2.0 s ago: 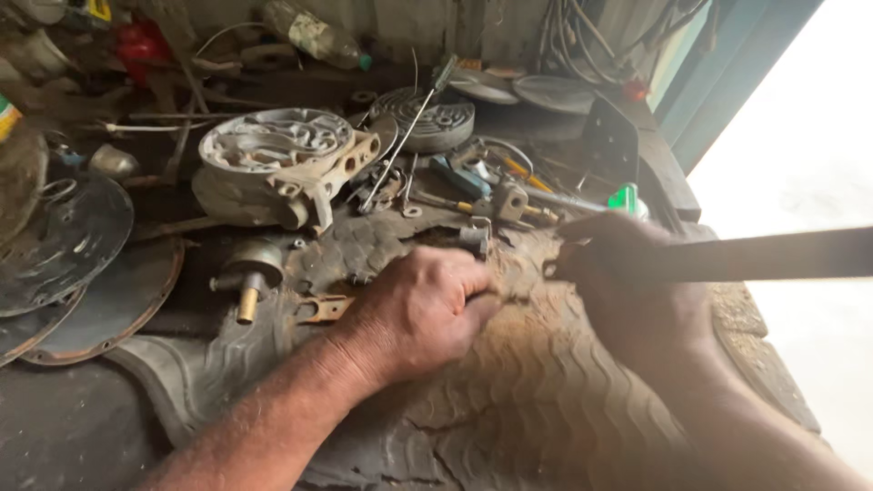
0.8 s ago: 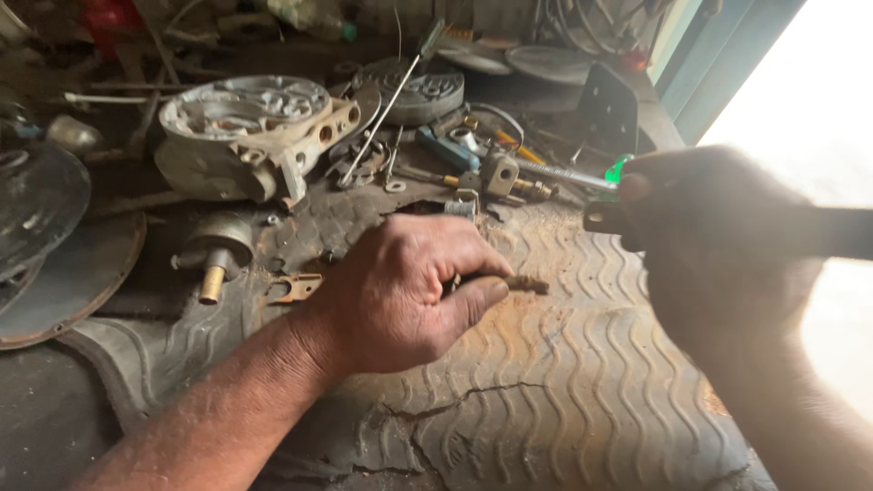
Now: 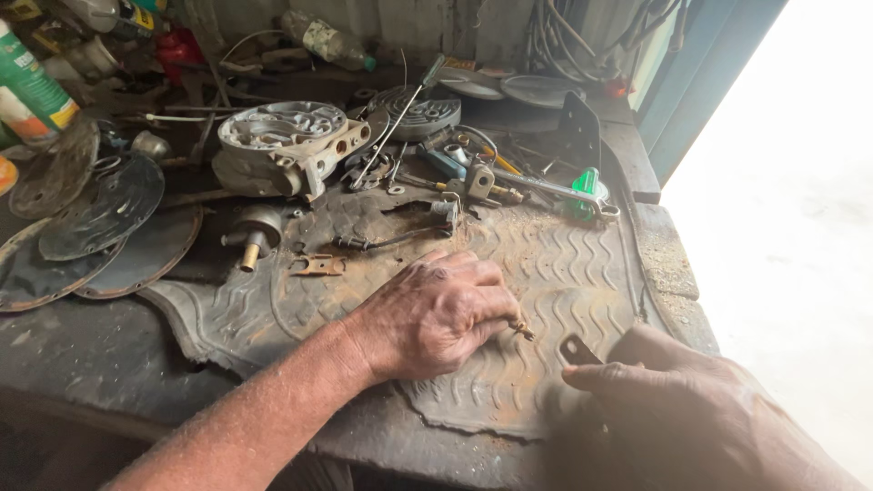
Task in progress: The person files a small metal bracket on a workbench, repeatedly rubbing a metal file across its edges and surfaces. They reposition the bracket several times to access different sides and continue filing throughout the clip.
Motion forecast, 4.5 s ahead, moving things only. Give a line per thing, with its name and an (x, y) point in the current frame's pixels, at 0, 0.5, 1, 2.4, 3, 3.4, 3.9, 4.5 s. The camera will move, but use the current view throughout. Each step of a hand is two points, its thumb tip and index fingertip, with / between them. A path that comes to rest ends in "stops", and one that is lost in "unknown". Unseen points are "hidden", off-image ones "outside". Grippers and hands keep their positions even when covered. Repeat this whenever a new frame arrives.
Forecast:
wide hacksaw blade with red paint: (655, 416) (742, 382) (711, 401) (715, 423) (696, 403) (683, 394) (686, 387) (691, 383)
left hand: (504, 330)/(512, 325) (527, 329)/(538, 318) (522, 327)/(529, 316) (522, 319)/(517, 322) (522, 316)/(513, 320) (521, 312)/(512, 317) (506, 325)/(517, 315) (503, 326)/(525, 290)
right hand: (616, 418)/(576, 376) (689, 379)/(670, 330) (663, 370)/(587, 323) (591, 375)/(563, 330) (597, 376)/(569, 341) (568, 365)/(539, 324) (594, 386)/(536, 313) (591, 372)/(543, 323)

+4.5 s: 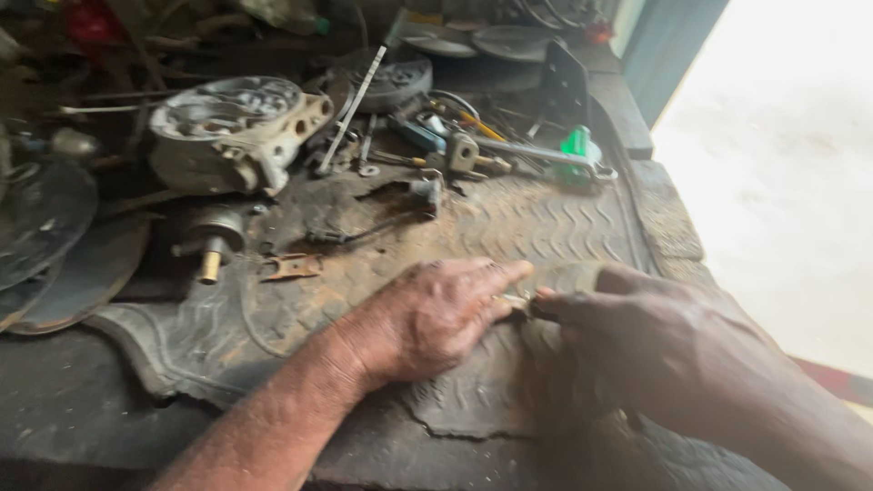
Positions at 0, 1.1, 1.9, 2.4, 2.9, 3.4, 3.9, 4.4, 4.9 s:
small metal bracket: (513, 301) (500, 282) (497, 284) (495, 284) (491, 276) (485, 258) (525, 254) (514, 252) (502, 257)
wide hacksaw blade with red paint: (703, 349) (669, 336) (651, 329) (681, 313) (679, 311) (682, 314) (685, 308) (682, 301) (664, 306)
left hand: (500, 308)/(520, 265) (478, 274)/(496, 279) (475, 267)/(487, 263) (483, 239)/(463, 260) (444, 257)/(460, 239) (467, 260)/(458, 244) (523, 272)/(517, 251) (519, 269)/(514, 253) (517, 287)/(509, 255)
right hand: (596, 346)/(540, 297) (571, 312)/(551, 278) (541, 321)/(510, 285) (574, 283)/(549, 247) (579, 296)/(552, 252) (570, 299)/(545, 253) (561, 284)/(542, 245) (573, 264)/(567, 211) (547, 276)/(551, 248)

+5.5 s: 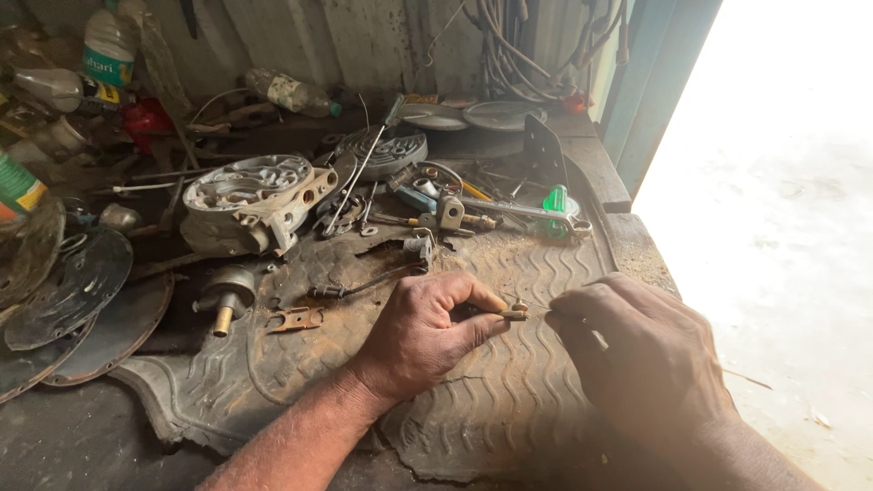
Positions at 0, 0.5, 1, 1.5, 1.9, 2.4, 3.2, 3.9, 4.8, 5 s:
small metal bracket: (511, 314) (507, 320) (500, 314) (491, 312) (486, 321) (486, 324) (392, 217) (451, 274) (439, 297) (435, 297)
wide hacksaw blade with red paint: (644, 344) (676, 343) (631, 330) (626, 336) (667, 341) (654, 340) (525, 305) stops
steel ring spanner: (516, 209) (516, 209) (516, 209) (516, 209) (516, 209) (516, 209) (516, 209) (505, 197) (456, 135) (471, 186)
left hand: (506, 325)/(502, 315) (501, 331)/(493, 327) (502, 333)/(489, 319) (497, 333)/(479, 289) (486, 328)/(486, 318) (473, 331)/(466, 325) (389, 226)/(393, 211) (447, 265)/(458, 251) (421, 279)/(447, 267) (427, 276)/(455, 263)
right hand: (561, 319)/(561, 308) (606, 296)/(591, 283) (554, 333)/(543, 315) (566, 351)/(542, 321) (579, 340)/(579, 321) (574, 339)/(563, 306) (513, 192)/(501, 196) (512, 209)/(513, 200) (494, 152)/(473, 150) (526, 128)/(484, 162)

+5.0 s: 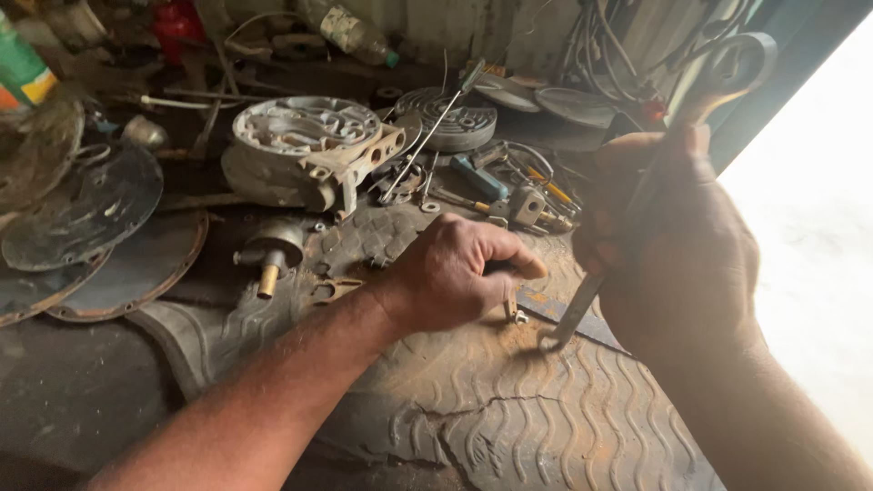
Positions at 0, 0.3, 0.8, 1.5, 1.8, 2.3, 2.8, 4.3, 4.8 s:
small metal bracket: (511, 303) (517, 297) (515, 300) (515, 300) (512, 302) (511, 302) (504, 293) (508, 232) (513, 226)
steel ring spanner: (645, 198) (629, 201) (573, 182) (567, 163) (593, 156) (577, 155) (563, 159) (606, 258) (606, 258)
left hand: (508, 278)/(541, 269) (527, 279)/(536, 238) (523, 269)/(526, 267) (519, 270)/(522, 268) (518, 271)/(520, 267) (513, 271)/(516, 269) (507, 260)/(510, 258) (504, 225)/(519, 216) (511, 228)/(516, 221)
right hand: (701, 140)/(629, 167) (696, 155)/(621, 200) (647, 46)/(596, 118) (633, 90)/(613, 135) (629, 109)/(614, 148) (622, 75)/(609, 121) (631, 64)/(598, 119) (508, 260)/(499, 251) (511, 243)/(495, 253)

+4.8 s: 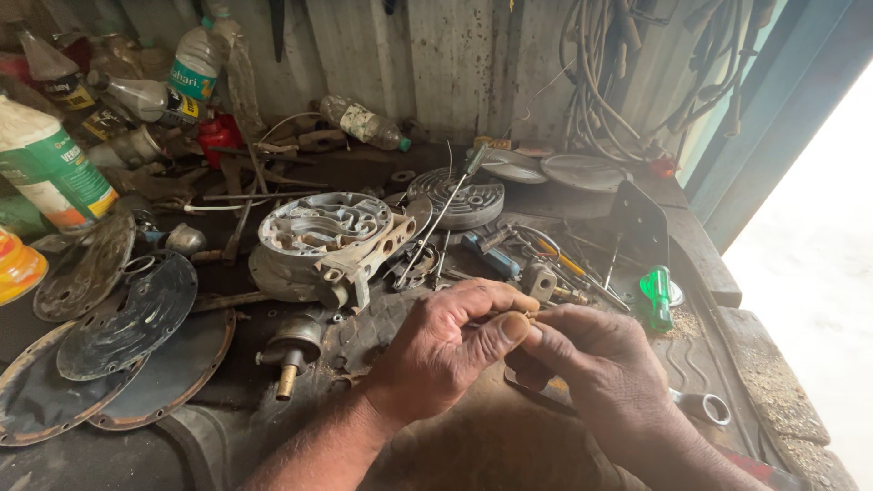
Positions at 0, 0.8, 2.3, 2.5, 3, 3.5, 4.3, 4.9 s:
slim file with yellow grip: (565, 261) (565, 261) (565, 261) (565, 261) (565, 261) (565, 261) (660, 179) (733, 241)
left hand: (522, 326)/(529, 312) (506, 305)/(524, 317) (534, 331)/(529, 305) (531, 332)/(527, 306) (521, 329)/(518, 322) (511, 320)/(528, 327) (532, 335)/(552, 334) (524, 327)/(544, 338)
right hand: (527, 332)/(514, 339) (521, 341)/(510, 347) (567, 315)/(535, 322) (572, 310)/(538, 337) (542, 321)/(533, 316) (703, 273)/(699, 283) (670, 263)/(649, 265) (655, 279)/(651, 245)

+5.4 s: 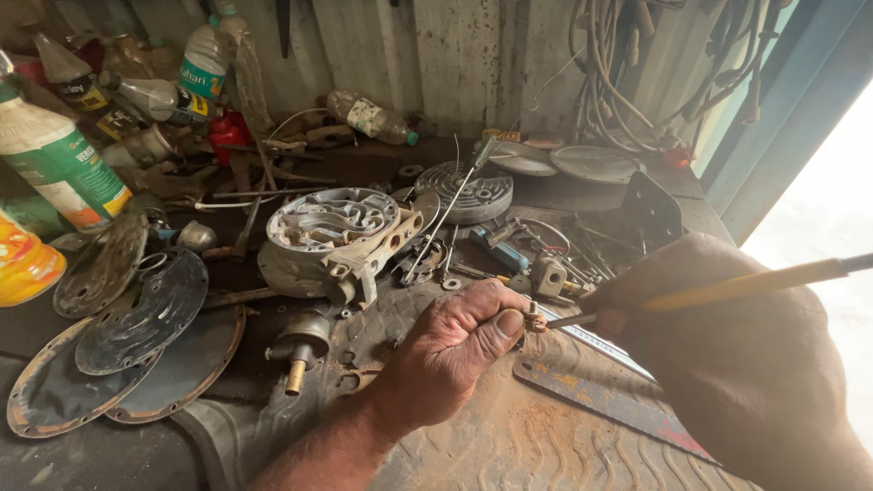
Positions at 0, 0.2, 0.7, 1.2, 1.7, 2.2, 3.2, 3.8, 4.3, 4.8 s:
small metal bracket: (532, 321) (530, 321) (532, 324) (489, 289) (492, 298) (496, 307) (496, 312) (503, 310) (507, 316) (520, 345)
slim file with yellow grip: (723, 289) (722, 288) (710, 276) (643, 319) (643, 339) (644, 342) (661, 345) (661, 346) (664, 345) (669, 368)
left hand: (522, 321)/(535, 333) (521, 323)/(534, 332) (522, 323)/(540, 336) (473, 282)/(490, 321) (479, 294)/(491, 327) (485, 299)/(498, 317) (487, 304)/(488, 313) (496, 303)/(502, 317) (501, 313)/(507, 318) (519, 333)/(503, 345)
right hand: (608, 322)/(603, 312) (618, 326)/(607, 320) (615, 313)/(608, 300) (619, 330)/(601, 316) (582, 339)/(569, 317) (565, 335)/(563, 323) (556, 344)/(553, 327) (552, 335)/(549, 321) (561, 339)/(574, 346) (564, 364)/(548, 302)

